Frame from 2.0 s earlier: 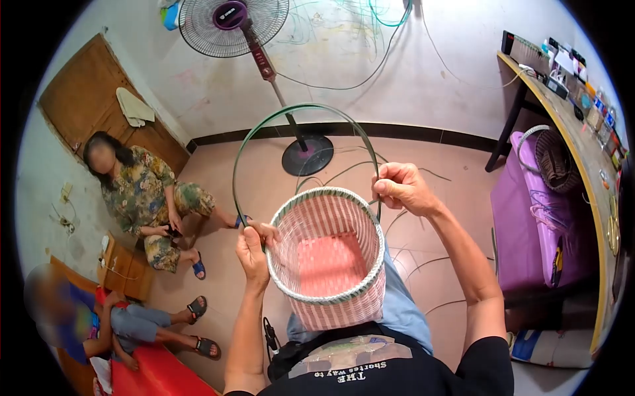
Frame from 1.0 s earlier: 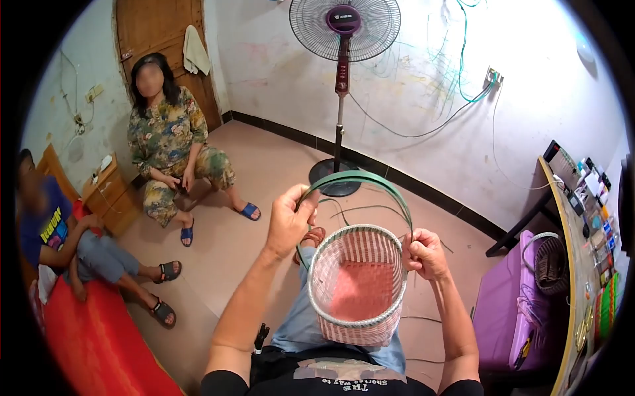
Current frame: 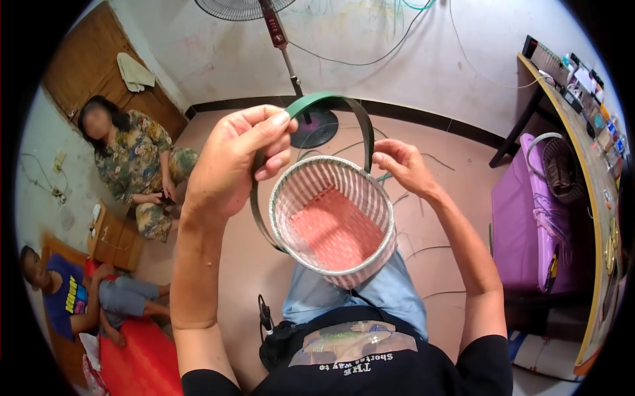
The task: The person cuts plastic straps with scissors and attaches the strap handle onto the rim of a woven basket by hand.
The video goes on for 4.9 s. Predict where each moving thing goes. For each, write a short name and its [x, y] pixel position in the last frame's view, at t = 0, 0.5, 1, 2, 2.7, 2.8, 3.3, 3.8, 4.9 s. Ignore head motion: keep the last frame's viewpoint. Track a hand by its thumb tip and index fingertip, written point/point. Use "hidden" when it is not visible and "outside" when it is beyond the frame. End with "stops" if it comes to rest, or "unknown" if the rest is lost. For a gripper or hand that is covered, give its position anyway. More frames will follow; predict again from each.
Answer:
pink and white woven basket: [333, 220] [321, 228] [329, 210] [343, 256] [299, 255] [300, 254] [304, 256] [302, 258] [347, 220]
green plastic strap handle: [303, 103] [299, 94] [323, 98] [373, 114] [384, 138] [385, 136] [392, 138] [391, 137] [332, 57]
left hand: [285, 113]/[293, 130] [301, 93]/[319, 93] [326, 234]/[322, 215] [338, 232]/[326, 234] [348, 250]/[330, 246] [348, 250]/[331, 247] [350, 251]/[334, 246] [348, 252]/[333, 249] [288, 220]/[290, 222]
right hand: [375, 156]/[371, 150] [342, 203]/[332, 203] [319, 209]/[313, 211] [354, 179]/[338, 187] [345, 228]/[352, 237] [347, 224]/[352, 236] [352, 220]/[355, 236] [352, 224]/[357, 243] [389, 148]/[389, 127]

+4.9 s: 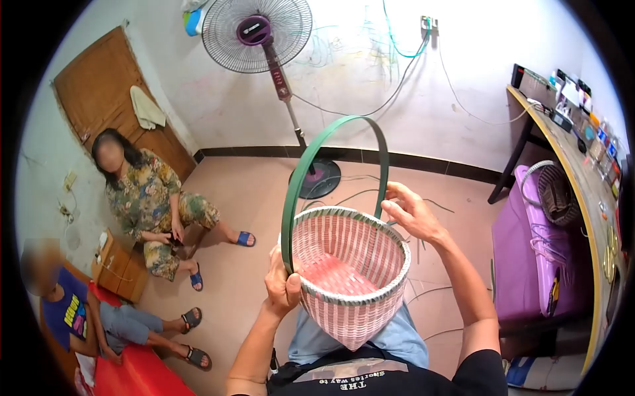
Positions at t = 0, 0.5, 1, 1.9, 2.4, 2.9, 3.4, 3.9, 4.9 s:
pink and white woven basket: [347, 272] [337, 273] [325, 281] [330, 283] [332, 278] [332, 275] [337, 280] [336, 280] [344, 275]
green plastic strap handle: [332, 127] [314, 154] [278, 183] [295, 184] [304, 174] [301, 192] [297, 232] [348, 241] [333, 212]
left hand: [296, 273]/[297, 274] [284, 278]/[284, 263] [234, 240]/[239, 234] [300, 189]/[293, 178] [315, 180]/[307, 173] [330, 166]/[320, 193] [337, 193]/[340, 227] [338, 211]/[338, 223] [314, 224]/[319, 249]
right hand: [384, 206]/[385, 185] [370, 213]/[371, 200] [368, 223]/[361, 207] [363, 224]/[355, 208] [360, 234]/[359, 228] [358, 223]/[355, 223] [344, 223]/[336, 218] [349, 229]/[340, 220] [352, 212]/[351, 211]

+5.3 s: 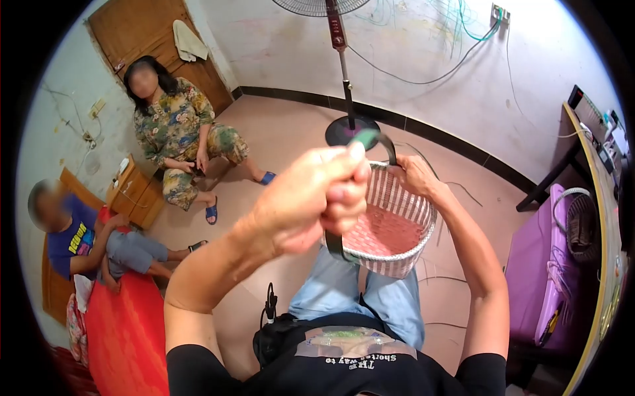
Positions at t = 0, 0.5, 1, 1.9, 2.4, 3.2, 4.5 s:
pink and white woven basket: [382, 220] [364, 209] [353, 197] [372, 200] [378, 226] [361, 236] [360, 242]
green plastic strap handle: [357, 145] [357, 81] [332, 79] [313, 129] [294, 149] [294, 170] [433, 160]
left hand: [358, 142]/[355, 173] [359, 77]/[363, 98] [334, 72]/[349, 96] [296, 137]/[296, 179] [272, 180]/[273, 231] [270, 176]/[291, 217] [369, 185]/[378, 179]
right hand: [392, 169]/[394, 168] [379, 214]/[378, 194] [347, 235]/[355, 233] [344, 257]/[363, 255] [388, 183]/[401, 178] [389, 190]/[393, 192] [377, 171]/[381, 172]

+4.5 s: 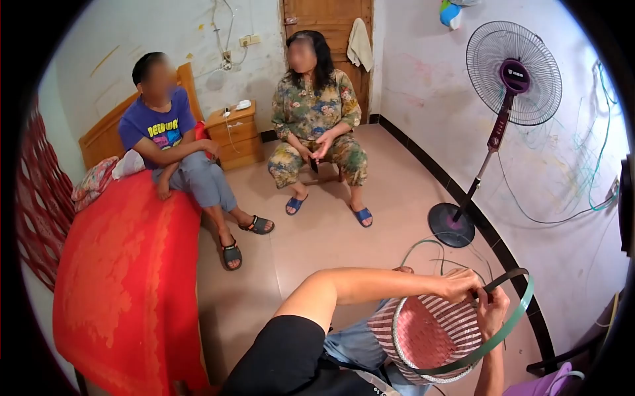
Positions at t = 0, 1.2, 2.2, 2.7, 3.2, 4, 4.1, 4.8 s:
pink and white woven basket: [433, 334] [429, 336] [442, 336] [447, 342] [450, 359] [448, 357] [435, 345] [425, 327]
green plastic strap handle: [522, 307] [507, 327] [505, 297] [487, 302] [501, 299] [512, 303] [510, 298] [517, 306]
left hand: [469, 297]/[477, 296] [468, 299]/[474, 294] [470, 305]/[471, 297] [473, 299]/[475, 294] [487, 299]/[487, 295] [417, 380]/[413, 385] [416, 380]/[411, 384] [403, 379]/[410, 371]
right hand: [483, 291]/[485, 293] [482, 297]/[484, 298] [508, 278]/[517, 275] [509, 309]/[523, 294] [496, 334]/[508, 315] [503, 331]/[510, 322] [505, 335]/[518, 328] [433, 363]/[430, 361]

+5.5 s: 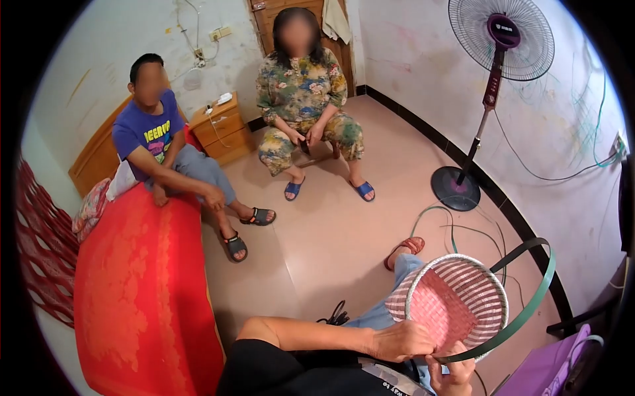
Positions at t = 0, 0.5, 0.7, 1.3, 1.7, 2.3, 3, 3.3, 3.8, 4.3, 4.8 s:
pink and white woven basket: [450, 305] [454, 306] [455, 305] [465, 310] [476, 308] [455, 305] stops
green plastic strap handle: [545, 282] [544, 281] [540, 286] [513, 239] [485, 206] [522, 249] [534, 262] [538, 260] [536, 254] stops
left hand: [425, 358]/[423, 351] [424, 357]/[424, 350] [422, 356]/[426, 349] [424, 348]/[431, 342] [432, 344]/[438, 338] [429, 351]/[428, 343] [440, 355]/[439, 344] [442, 355]/[443, 345] stops
right hand: [433, 356]/[436, 356] [428, 354]/[434, 355] [426, 354]/[433, 357] [436, 363]/[448, 352] [455, 359]/[480, 346] [449, 357]/[458, 350] [444, 351]/[449, 349] stops

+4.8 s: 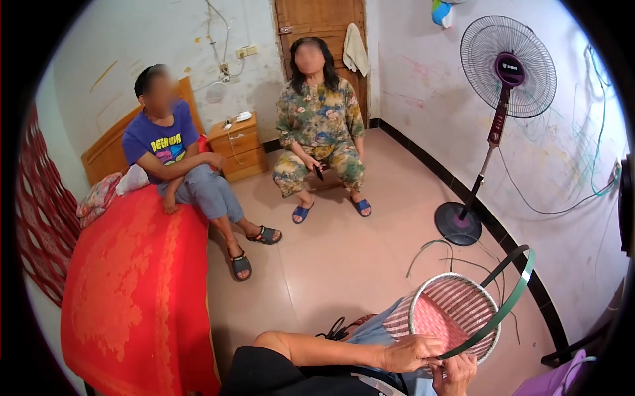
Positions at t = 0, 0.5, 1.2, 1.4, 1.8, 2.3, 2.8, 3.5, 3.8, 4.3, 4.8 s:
pink and white woven basket: [449, 320] [454, 318] [449, 318] [449, 318] [450, 318] [451, 319] [450, 319] [460, 325] [460, 327] [458, 323] [464, 325]
green plastic strap handle: [526, 275] [523, 271] [524, 278] [525, 276] [527, 280] [526, 276] [525, 277] [511, 268] [510, 267] [511, 283] [494, 258]
left hand: [436, 367]/[439, 356] [438, 361]/[441, 356] [436, 363]/[441, 357] [445, 364]/[448, 359] [456, 359]/[453, 360] [425, 363]/[428, 352] [427, 365]/[425, 356] [434, 367]/[433, 356] [433, 367]/[433, 358] [435, 363]/[437, 354] [434, 360]/[440, 353]
right hand: [437, 365]/[444, 361] [433, 363]/[445, 362] [435, 366]/[442, 360] [434, 365]/[442, 359] [433, 366]/[442, 366] [432, 367]/[442, 362] [431, 367]/[442, 363] [459, 357]/[465, 351] [495, 287]/[499, 285] [490, 283]/[488, 280] [492, 277]/[494, 282]

